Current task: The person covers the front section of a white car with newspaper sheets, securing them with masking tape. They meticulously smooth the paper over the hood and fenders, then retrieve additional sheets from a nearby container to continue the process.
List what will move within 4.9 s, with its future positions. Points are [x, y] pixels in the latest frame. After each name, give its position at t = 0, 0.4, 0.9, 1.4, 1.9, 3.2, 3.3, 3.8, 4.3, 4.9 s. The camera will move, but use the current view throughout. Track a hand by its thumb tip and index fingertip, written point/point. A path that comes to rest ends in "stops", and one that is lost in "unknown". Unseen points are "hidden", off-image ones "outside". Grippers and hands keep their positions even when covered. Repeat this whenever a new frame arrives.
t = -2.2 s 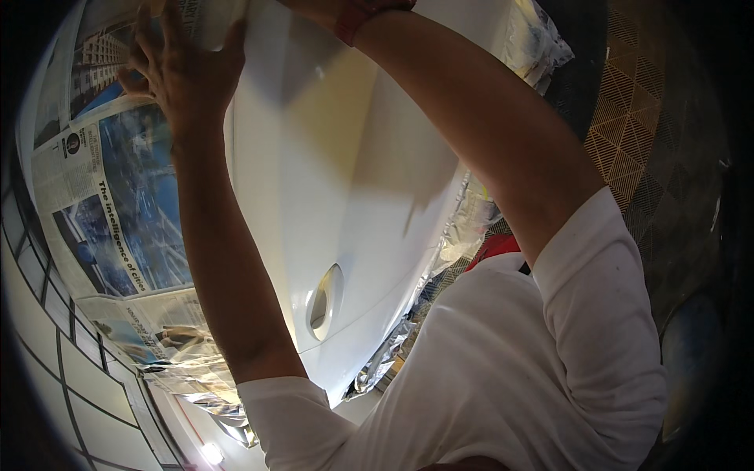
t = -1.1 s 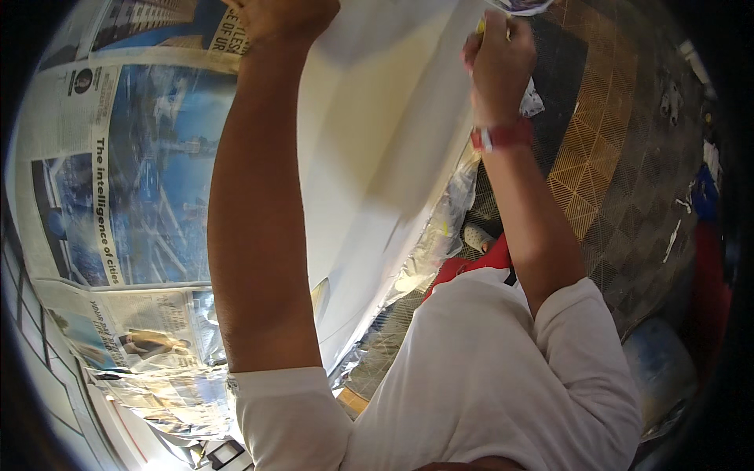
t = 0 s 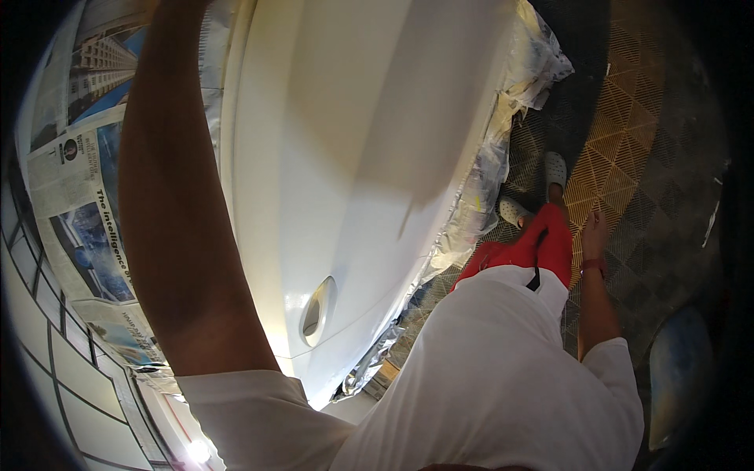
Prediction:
left hand: outside outside outside outside outside [231, 74]/[230, 33] [232, 97]/[236, 57] [345, 8]/outside [328, 38]/[261, 36] [284, 234]/[245, 239]
right hand: [593, 211]/[592, 214] [592, 227]/[590, 228] [588, 243]/[586, 243] [587, 247]/[584, 248] [585, 243]/[582, 245] [594, 233]/[592, 235] [601, 227]/[600, 230] [650, 177]/[648, 178] [670, 174]/[668, 181] [659, 153]/[660, 154]

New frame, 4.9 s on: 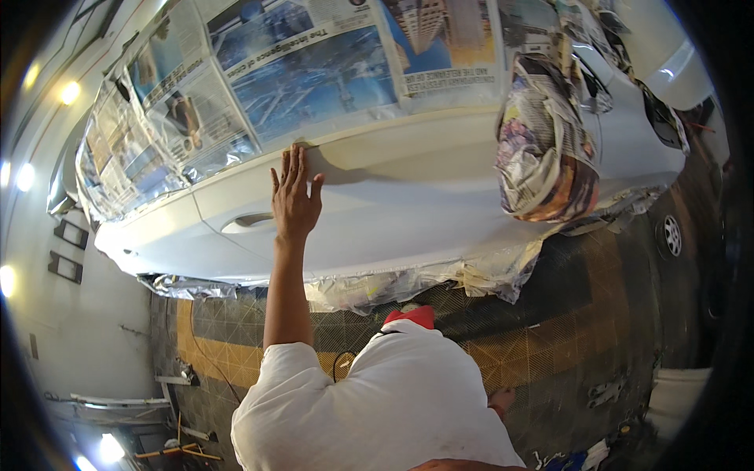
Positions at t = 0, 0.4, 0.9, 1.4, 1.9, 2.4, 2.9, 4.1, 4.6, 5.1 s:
masking tape roll: hidden hidden hidden [398, 276] [318, 292] [331, 295] hidden [239, 263] [294, 291] [272, 281]
left hand: [320, 174]/[303, 148] [241, 191]/[226, 177] [203, 191]/[191, 186] [353, 253]/[349, 235] [304, 265]/[302, 264] [194, 184]/[184, 179] [196, 173]/[172, 159] [198, 200]/[192, 198] [196, 169]/[176, 148] [199, 196]/[184, 181]
right hand: [507, 385]/[506, 387] [517, 356]/[517, 360] [502, 334]/[505, 341] [399, 285]/[406, 247] [320, 281]/[324, 281] [327, 295]/[331, 297] [315, 298]/[319, 300] [232, 277]/[231, 272] [289, 296]/[293, 294] [268, 288]/[278, 270]

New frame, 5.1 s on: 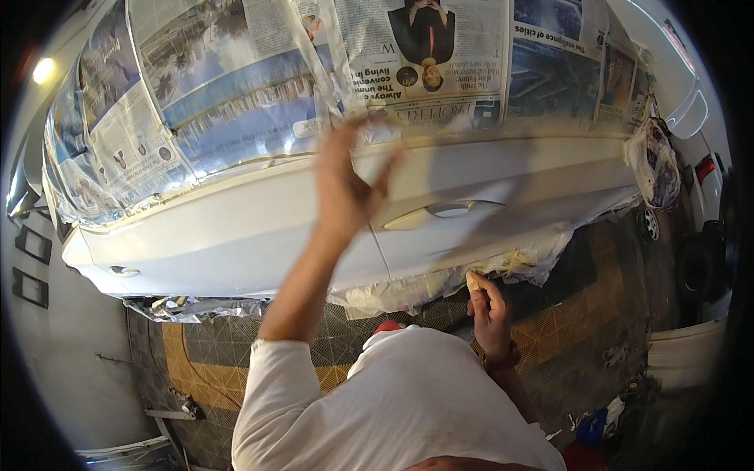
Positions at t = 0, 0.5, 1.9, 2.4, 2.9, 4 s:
masking tape roll: [474, 283] [441, 283] [483, 296] [546, 311] [593, 336] [640, 256]
left hand: [403, 163]/[389, 131] [432, 266]/[432, 262] [295, 96]/[231, 54] [524, 302]/[529, 285] [588, 332]/[588, 327] [633, 247]/[628, 246]
right hand: [474, 292]/[479, 269] [443, 285]/[445, 272] [479, 297]/[480, 296] [542, 317]/[554, 296] [590, 343]/[600, 321] [648, 254]/[645, 245]

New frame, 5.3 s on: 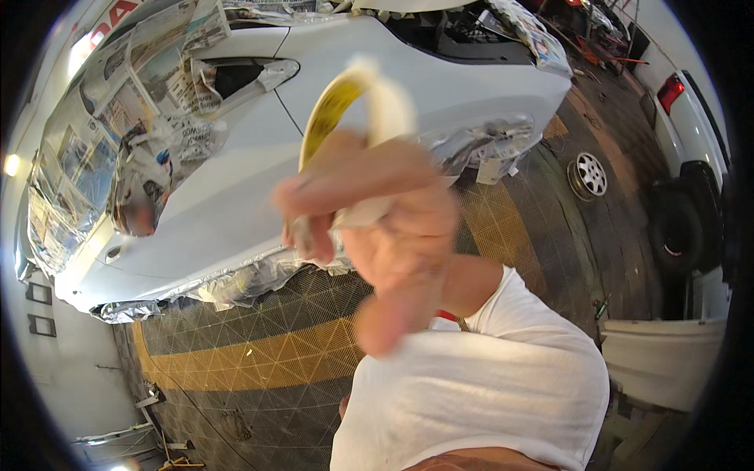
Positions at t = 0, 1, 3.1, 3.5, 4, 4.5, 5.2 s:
masking tape roll: [356, 139] hidden outside outside outside outside hidden
left hand: [351, 393]/[352, 396] [379, 437]/[384, 437] outside outside outside outside outside
right hand: [354, 329]/[290, 187] [110, 285]/[98, 248] outside/[301, 468] outside outside outside outside

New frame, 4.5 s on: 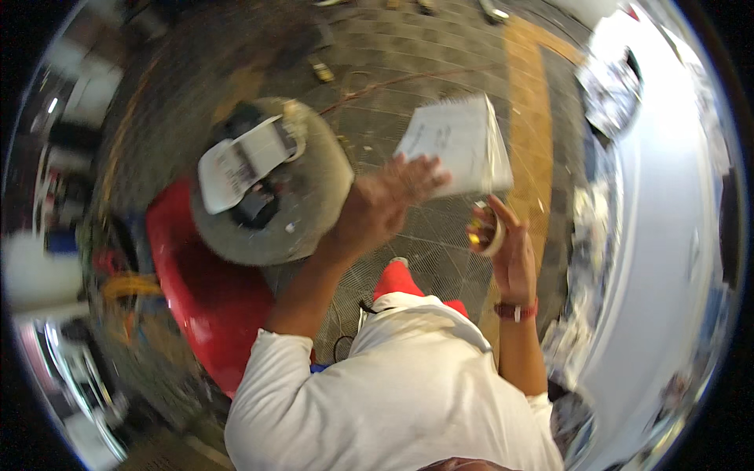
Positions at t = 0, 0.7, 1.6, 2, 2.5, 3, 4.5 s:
masking tape roll: [485, 230] hidden [513, 451] [527, 453] [542, 455] [555, 456] hidden
folded paper bundle with handwriting: [454, 147] [567, 362] [566, 430] [588, 438] [579, 449] [579, 448] [514, 377]
left hand: [406, 195]/[434, 177] [541, 333]/[530, 329] [572, 402]/[582, 401] [568, 434]/[579, 434] [568, 443]/[581, 435] [591, 422]/[586, 417] [511, 358]/[502, 343]
right hand: [524, 222]/[490, 208] [558, 359]/[550, 350] [531, 431]/[530, 437] [569, 443]/[568, 430] [564, 453]/[567, 438] [564, 458]/[564, 453] [539, 338]/[522, 342]

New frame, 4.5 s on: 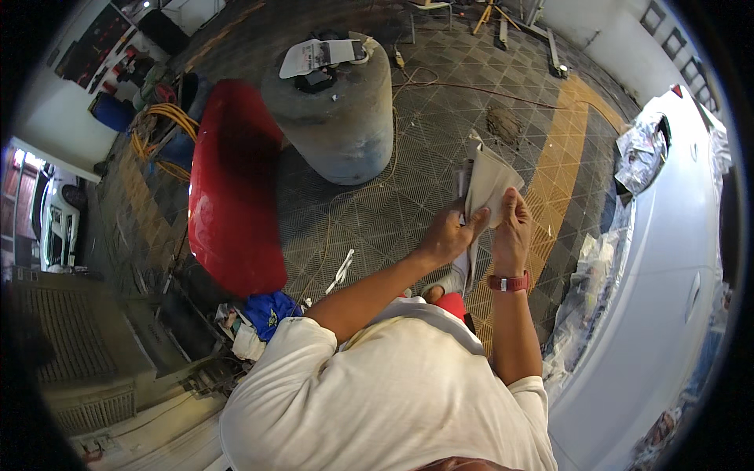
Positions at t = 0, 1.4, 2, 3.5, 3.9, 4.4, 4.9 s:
masking tape roll: hidden hidden [348, 54] [487, 220] hidden hidden hidden
folded paper bundle with handwriting: [485, 200] [447, 74] [336, 38] [371, 66] [371, 66] [371, 66] hidden
newspaper sheet with car ads: [339, 53] [336, 58] [266, 36] [499, 147] [528, 321] [550, 417] outside
left hand: [486, 211]/[479, 216] [336, 75]/[343, 82] [262, 65]/[269, 66] [452, 191]/[453, 180] [488, 308]/[478, 285] [560, 365]/[557, 364] [570, 425]/[551, 430]
right hand: [516, 190]/[499, 199] [463, 66]/[471, 67] [337, 66]/[331, 57] [472, 174]/[481, 194] [513, 315]/[501, 308] [466, 429]/[461, 428] [564, 436]/[560, 441]

